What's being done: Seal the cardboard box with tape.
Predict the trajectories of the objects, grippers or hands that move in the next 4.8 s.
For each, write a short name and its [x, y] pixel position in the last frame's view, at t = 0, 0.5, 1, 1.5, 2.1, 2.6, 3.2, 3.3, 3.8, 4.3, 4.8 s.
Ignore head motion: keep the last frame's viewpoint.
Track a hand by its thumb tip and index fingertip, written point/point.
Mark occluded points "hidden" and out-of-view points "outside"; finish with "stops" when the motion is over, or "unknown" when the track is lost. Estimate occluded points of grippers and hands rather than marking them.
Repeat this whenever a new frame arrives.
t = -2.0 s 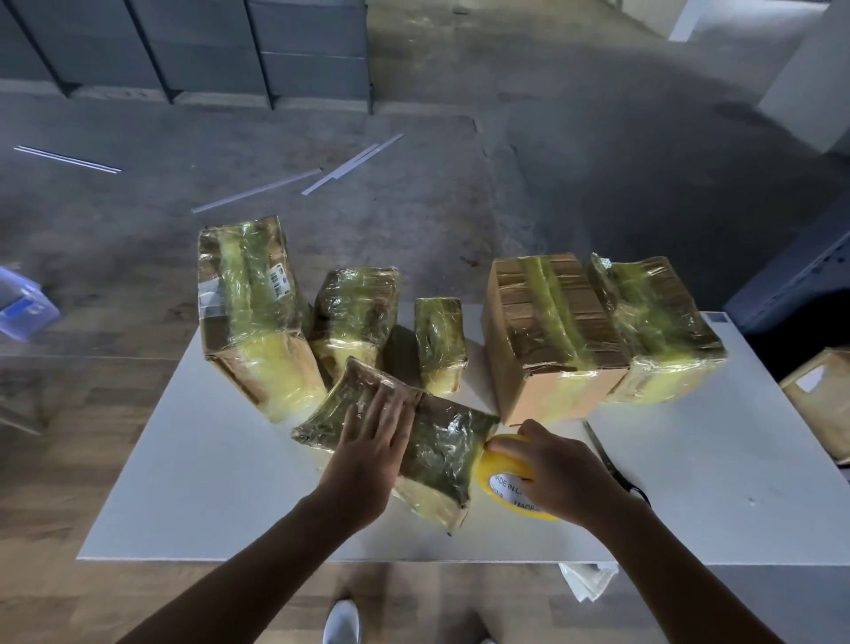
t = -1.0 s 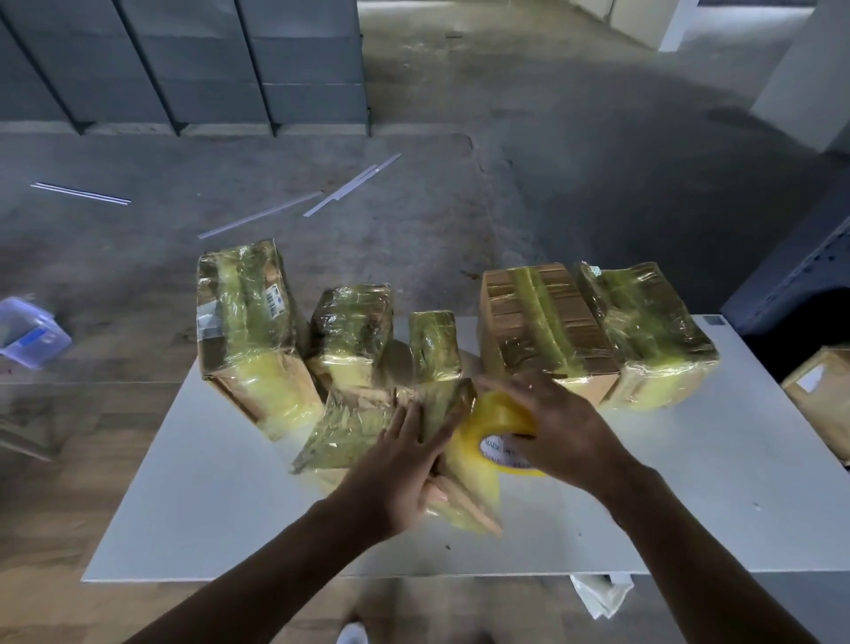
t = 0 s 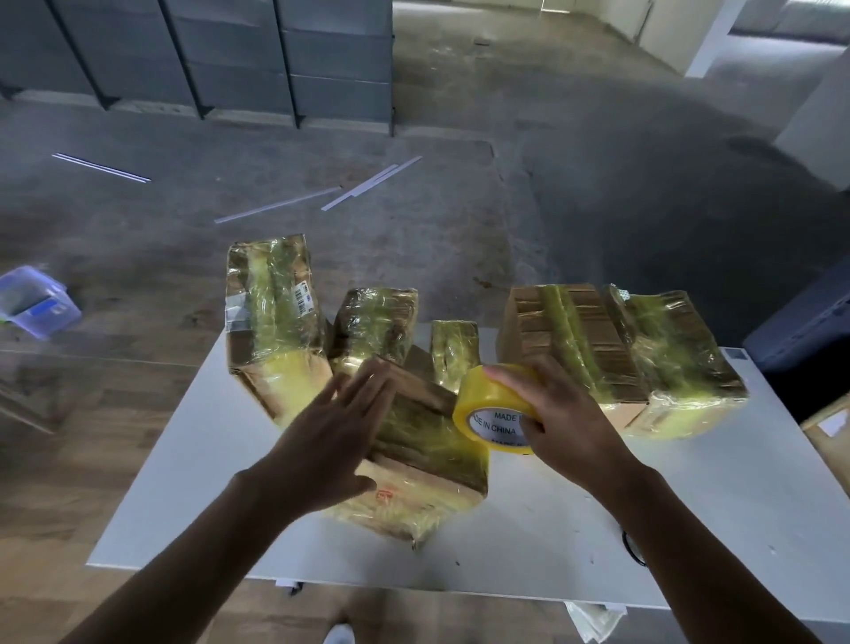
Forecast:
taped cardboard box with red print: [409, 458] [406, 454] [393, 452] [408, 455] [429, 477] [430, 467] [440, 465] [440, 465] [439, 468] [429, 464] [422, 461]
yellow tape roll: [498, 410] [523, 420] [509, 474] [515, 443] [415, 408] [475, 418] [512, 421] [537, 433] [568, 459] [558, 476] [557, 479]
left hand: [371, 499]/[386, 385] [383, 499]/[405, 395] [401, 491]/[408, 420] [411, 474]/[450, 405] [377, 511]/[370, 398] [387, 476]/[377, 389] [404, 494]/[385, 402] [405, 496]/[387, 406] [404, 492]/[426, 401] [421, 456]/[444, 408] [454, 490]/[457, 448]
right hand: [523, 410]/[487, 357] [550, 422]/[512, 365] [526, 504]/[486, 443] [513, 444]/[497, 382] [439, 427]/[420, 364] [493, 418]/[455, 370] [532, 430]/[498, 382] [552, 443]/[512, 400] [548, 456]/[518, 415] [548, 471]/[520, 433] [550, 485]/[524, 447]

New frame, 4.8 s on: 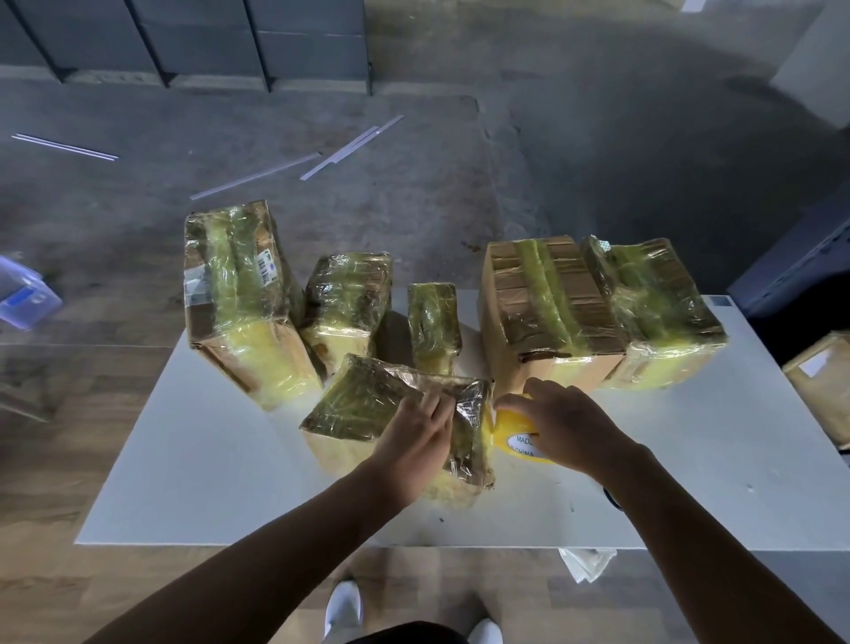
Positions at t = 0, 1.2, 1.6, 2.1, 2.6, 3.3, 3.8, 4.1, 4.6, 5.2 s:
taped cardboard box with red print: [398, 425] [401, 421] [396, 422] [361, 469] [357, 458] [350, 447] stops
yellow tape roll: [527, 433] [528, 452] [531, 449] [488, 463] [490, 476] [493, 458] [493, 458] [493, 458] [488, 455] [495, 462]
black-handled scissors: [612, 498] [612, 498] [612, 498] [612, 498] [612, 498] [612, 498] [623, 455] [615, 466] [555, 454] [518, 425]
left hand: [429, 451]/[432, 409] [437, 458]/[468, 390] [413, 461]/[439, 407] [402, 437]/[404, 395] [433, 459]/[418, 405] [498, 443]/[496, 424] [588, 470]/[589, 453] [589, 466]/[590, 450] [510, 467]/[509, 464] [475, 508]/[478, 502]
right hand: [526, 440]/[499, 404] [536, 449]/[507, 406] [543, 452]/[546, 416] [504, 443]/[501, 436] [502, 467]/[497, 440] [506, 442]/[521, 420] [618, 459]/[621, 456] [608, 480]/[620, 467] [565, 475]/[555, 457] [535, 443]/[536, 437]

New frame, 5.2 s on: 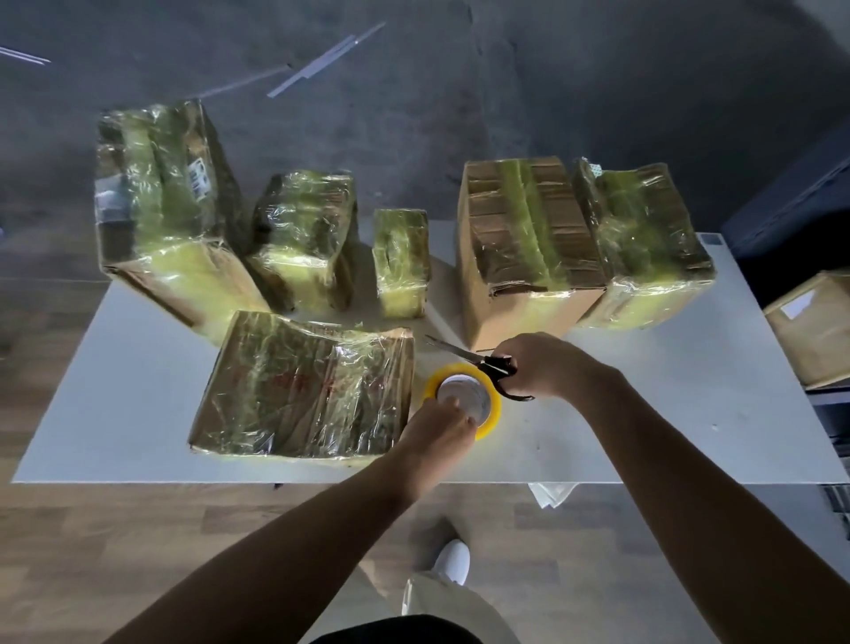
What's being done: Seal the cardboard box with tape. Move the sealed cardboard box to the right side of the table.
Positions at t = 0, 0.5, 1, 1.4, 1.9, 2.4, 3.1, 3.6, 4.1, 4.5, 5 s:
taped cardboard box with red print: [308, 390] [308, 390] [308, 390] [308, 390] [308, 390] [308, 390] [308, 390] [300, 381] [316, 385] [323, 379] [355, 374]
yellow tape roll: [462, 401] [461, 402] [465, 402] [465, 402] [474, 417] [515, 409] stops
black-handled scissors: [485, 364] [459, 369] [435, 374] [440, 370] [469, 372] [578, 417] [566, 435] stops
left hand: [438, 447]/[441, 441] [415, 473]/[428, 460] [437, 430]/[451, 428] [441, 423]/[455, 421] [426, 457]/[438, 456] [469, 474]/[482, 457] [441, 364]/[455, 353] [359, 368]/[359, 345] [257, 343]/[237, 326] [266, 351]/[253, 354] [315, 327]/[288, 314]
right hand: [502, 382]/[504, 376] [469, 390]/[492, 368] [447, 372]/[456, 361] [457, 357]/[460, 357] [485, 383]/[499, 375] [584, 426]/[587, 422] [479, 361]/[484, 361] [390, 338]/[380, 358] [382, 340]/[390, 375] [399, 348]/[412, 341] [414, 333]/[426, 334]

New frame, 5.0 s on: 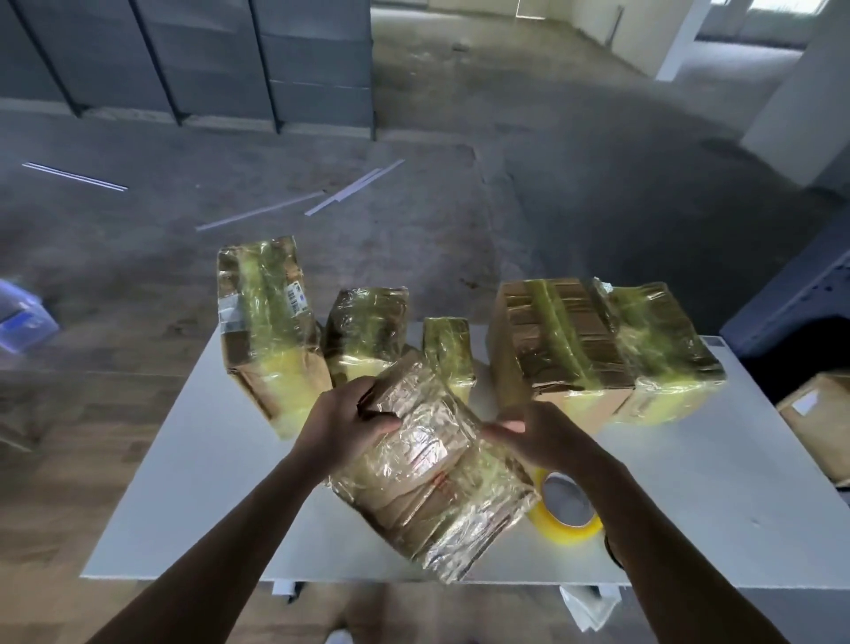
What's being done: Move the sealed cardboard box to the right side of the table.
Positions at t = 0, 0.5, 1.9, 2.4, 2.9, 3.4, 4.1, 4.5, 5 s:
taped cardboard box with red print: [432, 465] [470, 439] [466, 398] [462, 405] [487, 395] [481, 403] [502, 324] [517, 272] [583, 258]
left hand: [398, 422]/[376, 410] [418, 378]/[410, 333] [411, 379]/[421, 365] [392, 379]/[402, 371] [427, 322]/[439, 324] [479, 327]/[430, 322] [476, 310]/[434, 293] [457, 219]/[460, 232] [544, 285]/[535, 262]
right hand: [480, 428]/[487, 428] [489, 377]/[503, 397] [509, 374]/[494, 330] [502, 353]/[566, 288] [522, 351]/[530, 342] [537, 347]/[566, 321] [570, 309]/[589, 270] [555, 303]/[589, 259] [638, 271]/[651, 246]

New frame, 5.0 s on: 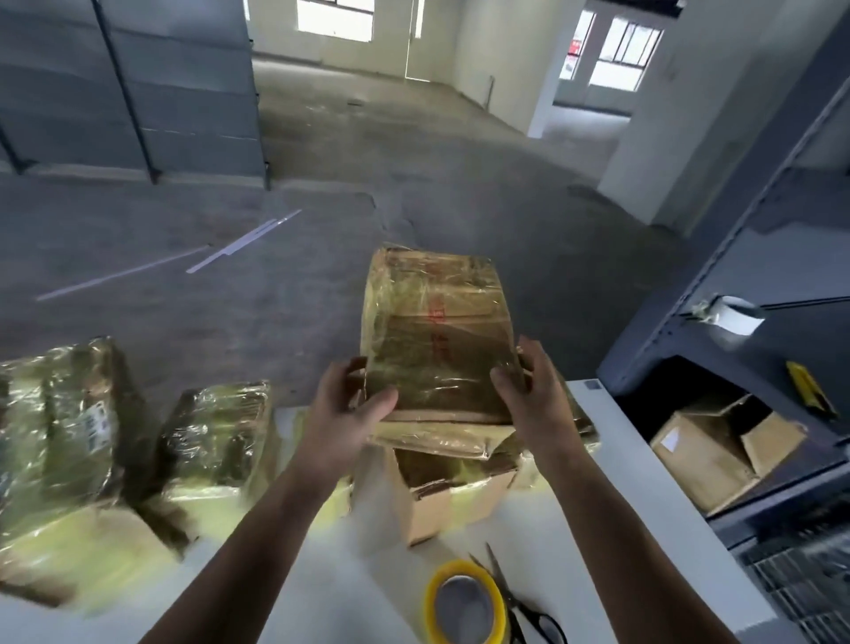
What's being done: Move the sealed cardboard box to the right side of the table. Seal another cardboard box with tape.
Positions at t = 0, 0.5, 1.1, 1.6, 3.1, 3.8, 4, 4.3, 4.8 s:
taped cardboard box with red print: [438, 351] [592, 345] [649, 346] [612, 417] [614, 427] stops
crumpled taped cardboard box with small sticker: [568, 438] [568, 438] [568, 438] [568, 438] [568, 342] [447, 329] [421, 341] [384, 391] [326, 557]
left hand: [393, 394]/[382, 367] [590, 391]/[577, 382] [663, 382]/[656, 381] [658, 453]/[644, 436] [569, 353]/[533, 364] [419, 347]/[398, 371] [392, 361]/[365, 377] [379, 401]/[323, 408] [311, 556]/[249, 597]
right hand: [491, 366]/[502, 336] [660, 358]/[666, 333] [724, 365]/[715, 346] [672, 417]/[666, 399] [607, 372]/[601, 375] [454, 348]/[510, 306] [427, 361]/[488, 314] [409, 408]/[467, 289] [354, 522]/[367, 414]

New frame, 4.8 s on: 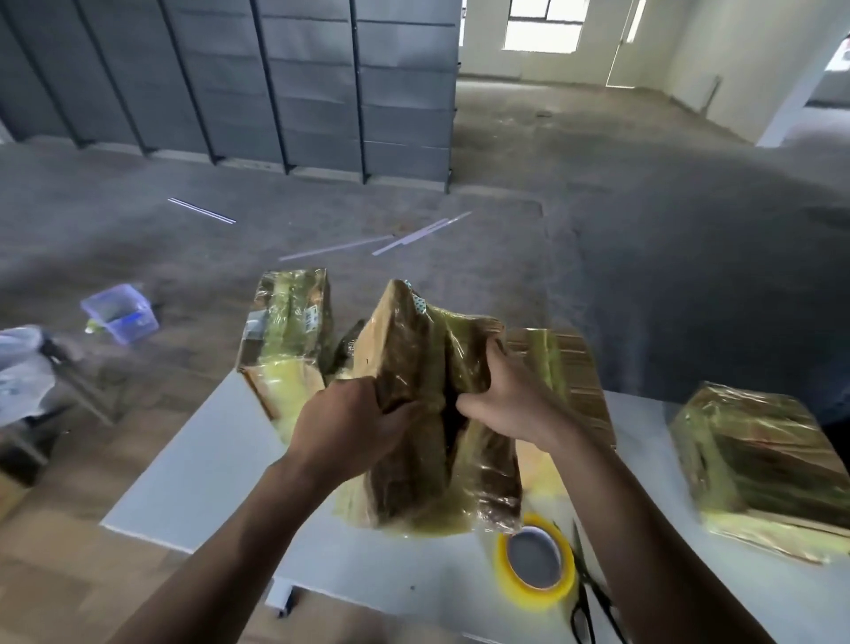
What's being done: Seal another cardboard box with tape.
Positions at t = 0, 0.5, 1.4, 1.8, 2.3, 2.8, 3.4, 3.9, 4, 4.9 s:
crumpled taped cardboard box with small sticker: [432, 412] [372, 484] [375, 481] [377, 481] [378, 480] [378, 479] [385, 481] [391, 482] [395, 482] [405, 474]
left hand: [423, 398]/[380, 414] [386, 453]/[358, 448] [372, 474]/[389, 462] [385, 473]/[395, 463] [373, 478]/[381, 469] [376, 489]/[378, 479] [373, 476]/[390, 467] [393, 471]/[395, 478] [426, 474]/[432, 474] [519, 487]/[516, 500]
right hand: [455, 396]/[482, 335] [390, 464]/[414, 389] [411, 464]/[408, 420] [397, 473]/[412, 419] [406, 471]/[436, 423] [422, 467]/[424, 397] [404, 463]/[415, 405] [464, 455]/[460, 430] [487, 461]/[484, 459] [559, 551]/[574, 541]

